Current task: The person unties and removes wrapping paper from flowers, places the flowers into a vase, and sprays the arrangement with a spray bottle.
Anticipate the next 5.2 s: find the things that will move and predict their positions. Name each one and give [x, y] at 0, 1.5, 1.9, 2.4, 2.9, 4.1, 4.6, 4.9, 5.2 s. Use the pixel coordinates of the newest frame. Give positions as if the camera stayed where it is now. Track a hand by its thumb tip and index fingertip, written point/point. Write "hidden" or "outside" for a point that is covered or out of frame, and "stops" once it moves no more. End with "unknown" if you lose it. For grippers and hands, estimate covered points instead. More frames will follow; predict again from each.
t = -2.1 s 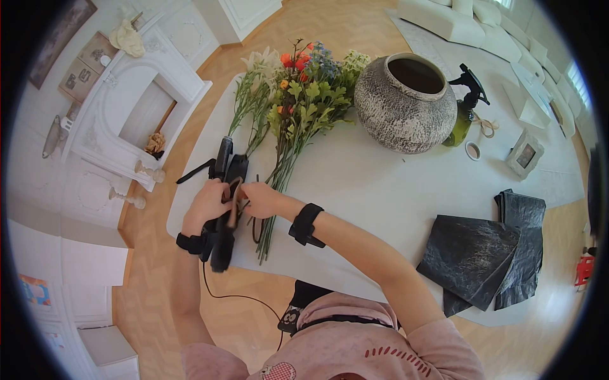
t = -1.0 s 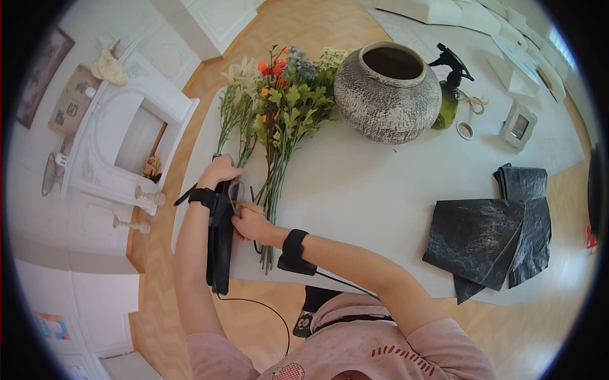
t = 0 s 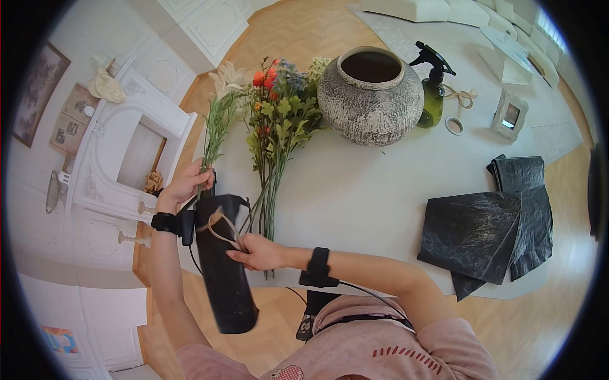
black wrapping paper sheet: [226, 266] [463, 209] [459, 204] stops
black wrapping paper sheet: [207, 190] [210, 223] [186, 217] [196, 228] [253, 231] [281, 207] [295, 213] [297, 213] [293, 216]
twine loop: [222, 228] [532, 188] [512, 190] stops
black ribbon: hidden [206, 223] [192, 221] [216, 250] [254, 237] [267, 214] [268, 215] [278, 224] [280, 224]
white lily stem: [216, 128] [218, 134] [198, 127] [163, 106] [253, 93] [276, 76] [280, 73] [285, 77] [270, 84]
white lily stem: [222, 128] [224, 166] stops
left hand: [208, 170]/[209, 168] [214, 199]/[204, 195] [185, 187]/[184, 184] [191, 205]/[186, 202] [244, 240]/[242, 216] [276, 245]/[287, 226] [253, 299]/[253, 308] [137, 362]/[146, 362] [289, 232]/[285, 217]
right hand: [229, 252]/[246, 264] [531, 193]/[533, 181] [521, 191]/[524, 157] [347, 244]/[331, 203] [224, 178]/[218, 172] [247, 144]/[248, 139] [260, 142]/[262, 138] [266, 145]/[267, 142] [253, 156]/[254, 152]

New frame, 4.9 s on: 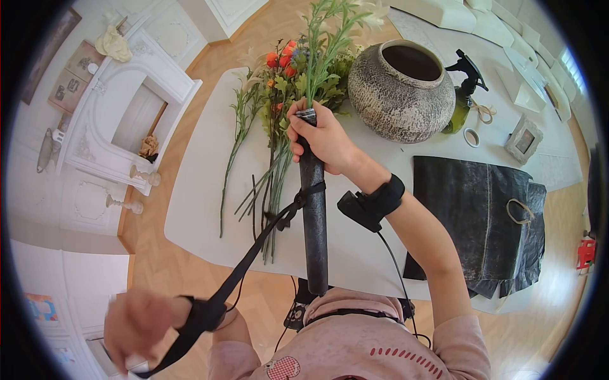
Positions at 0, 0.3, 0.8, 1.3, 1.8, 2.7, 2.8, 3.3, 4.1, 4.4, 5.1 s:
black wrapping paper sheet: [313, 199] [311, 203] [305, 225] [309, 232] [304, 206] [311, 193] [310, 195] [310, 195] [310, 195] [320, 196] [317, 197]
black ribbon: [290, 209] [297, 210] [292, 226] [283, 230] [285, 257] [309, 226] [309, 225] [310, 231] [308, 222] [321, 219] [322, 227]
white lily stem: [319, 52] [304, 56] [286, 68] [294, 78] [310, 77] [308, 87] stops
left hand: [123, 358]/[133, 359] [306, 220]/[303, 203] [300, 245]/[293, 232] [292, 262]/[294, 232] [290, 256]/[276, 246] [309, 238]/[311, 218] [311, 240]/[312, 219] [311, 236]/[304, 229] [311, 223]/[298, 216] [303, 221]/[297, 224] [292, 215]/[285, 235]
right hand: [290, 120]/[292, 117] [277, 130]/[278, 125] [266, 148]/[265, 144] [272, 143]/[269, 142] [291, 111]/[294, 120] [327, 208]/[320, 187] [325, 230]/[317, 215] [327, 237]/[323, 224] [324, 227]/[320, 222] [331, 211]/[329, 208] [338, 220]/[335, 219]

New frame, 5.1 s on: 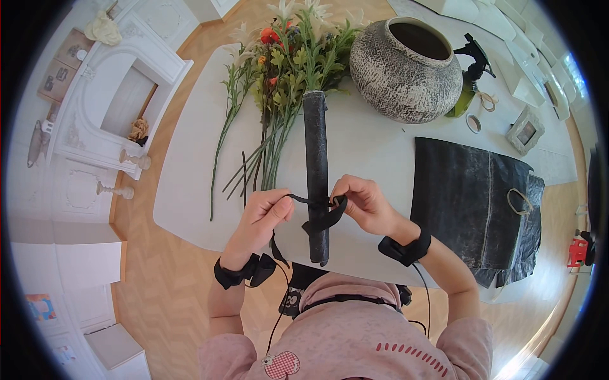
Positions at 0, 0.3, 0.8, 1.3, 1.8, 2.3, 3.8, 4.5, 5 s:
black wrapping paper sheet: [317, 177] [317, 176] [320, 181] [319, 180] [322, 179] [326, 180] [325, 175] [325, 174] [325, 192]
black ribbon: [322, 209] [323, 212] [326, 213] [320, 213] [329, 204] [332, 204] [325, 203] [335, 184] [335, 214]
white lily stem: [311, 57] [312, 57] [314, 59] [314, 61] [314, 64] [315, 63] [317, 55] [316, 55] [316, 71]
left hand: [289, 197]/[280, 218] [305, 203]/[294, 222] [298, 236]/[285, 246] [304, 210]/[307, 218] [315, 193]/[321, 186] [321, 211]/[319, 208] [315, 198]/[313, 196] [298, 190]/[298, 192] [312, 212]/[314, 217]
right hand: [339, 202]/[336, 201] [342, 208]/[334, 204] [353, 198]/[343, 193] [338, 218]/[333, 203] [336, 209]/[333, 199] [338, 204]/[337, 189] [339, 206]/[336, 201] [404, 212]/[380, 154] [359, 213]/[353, 197]

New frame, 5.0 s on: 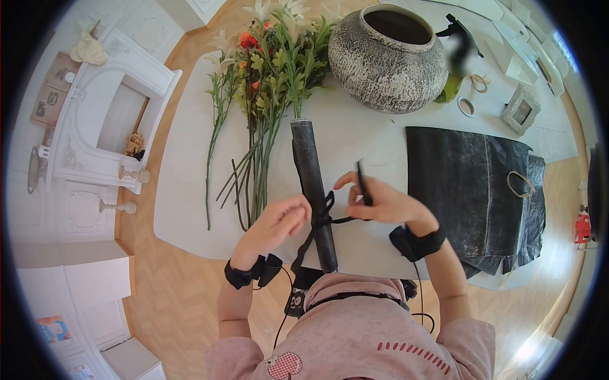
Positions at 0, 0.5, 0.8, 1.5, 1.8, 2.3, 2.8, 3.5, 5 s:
black wrapping paper sheet: [313, 193] [304, 194] [299, 192] [311, 209] [321, 221] [368, 192] [387, 203] [433, 197] [438, 163]
black ribbon: [325, 215] [312, 215] [303, 224] [350, 255] [383, 247] [408, 224] [428, 227] [483, 210] [472, 270]
white lily stem: [292, 71] [289, 72] [289, 69] [210, 53] [87, 87] [94, 111] [204, 119] [195, 125] [195, 125]
left hand: [302, 214]/[305, 220] [298, 126]/[301, 124] [290, 105]/[298, 112] [214, 85]/[229, 97] [89, 103]/[101, 108] [101, 117]/[111, 119] [202, 153]/[196, 155] [381, 196]/[414, 147] [451, 142]/[444, 127]
right hand: [350, 211]/[343, 195] [319, 227]/[319, 207] [310, 232]/[309, 221] [362, 265]/[367, 247] [390, 251]/[393, 237] [426, 212]/[424, 204] [484, 201]/[463, 207] unknown

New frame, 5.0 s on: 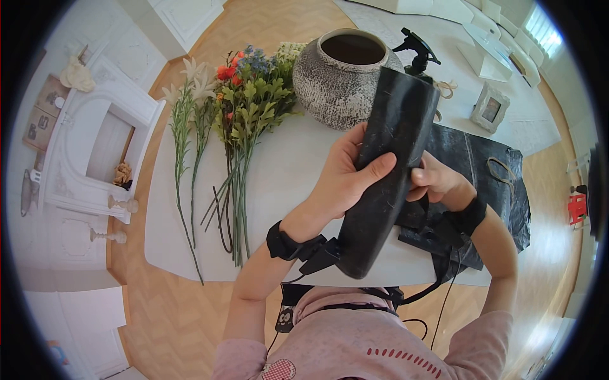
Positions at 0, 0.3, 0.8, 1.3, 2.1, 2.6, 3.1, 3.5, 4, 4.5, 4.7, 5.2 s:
black wrapping paper sheet: [388, 171] [393, 184] [394, 148] [365, 173] [439, 196] [412, 206] [437, 203] [452, 210] [447, 215] stops
black ribbon: [440, 266] [439, 265] [449, 235] [442, 227] [499, 231] [471, 233] [499, 243] [500, 223] [507, 141] [450, 116] [422, 107] [422, 126]
left hand: [395, 150]/[392, 137] [380, 143]/[381, 128] [359, 147]/[345, 108] [334, 238]/[346, 149] [391, 195]/[380, 157] [372, 197]/[348, 147] [413, 185]/[408, 145] [440, 202]/[438, 152] [440, 212]/[439, 161] unknown
right hand: [410, 173]/[380, 157] [446, 197]/[400, 165] [447, 150]/[438, 133] [421, 169]/[410, 102] [508, 146]/[510, 127] [468, 165]/[475, 156] [525, 142]/[523, 167] unknown

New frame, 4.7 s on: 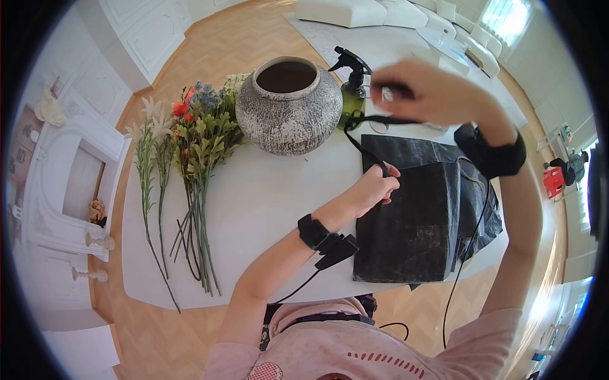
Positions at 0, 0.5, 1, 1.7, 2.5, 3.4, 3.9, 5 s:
black ribbon: [354, 122] [367, 139] stops
white lily stem: [146, 182] [146, 182] [146, 182] [146, 182] [146, 182] [161, 186] [165, 176] [129, 162]
white lily stem: [163, 171] [163, 171] [163, 171] [163, 171] [163, 171] [171, 185] [176, 177] [157, 167]
bunch of mixed flowers: [202, 147] [202, 147] [202, 147] [201, 145] [198, 147] [195, 150] [194, 153] [174, 134]
leafy stem with small white blossoms: [230, 103] [230, 103] [230, 103] [230, 103] [230, 103] [229, 103] [226, 105] [130, 103]
left hand: [398, 180]/[399, 176] [394, 173]/[380, 171] [242, 241]/[238, 226] [203, 212]/[189, 184] [199, 219]/[175, 190] [183, 224]/[161, 206] [203, 225]/[176, 201] [180, 261]/[159, 240]
right hand: [385, 94]/[387, 89] [427, 230]/[423, 208] [411, 262]/[406, 241] [378, 227]/[369, 203] [384, 230]/[376, 209] [199, 219]/[208, 217] [193, 211]/[204, 216] [151, 182]/[152, 175]

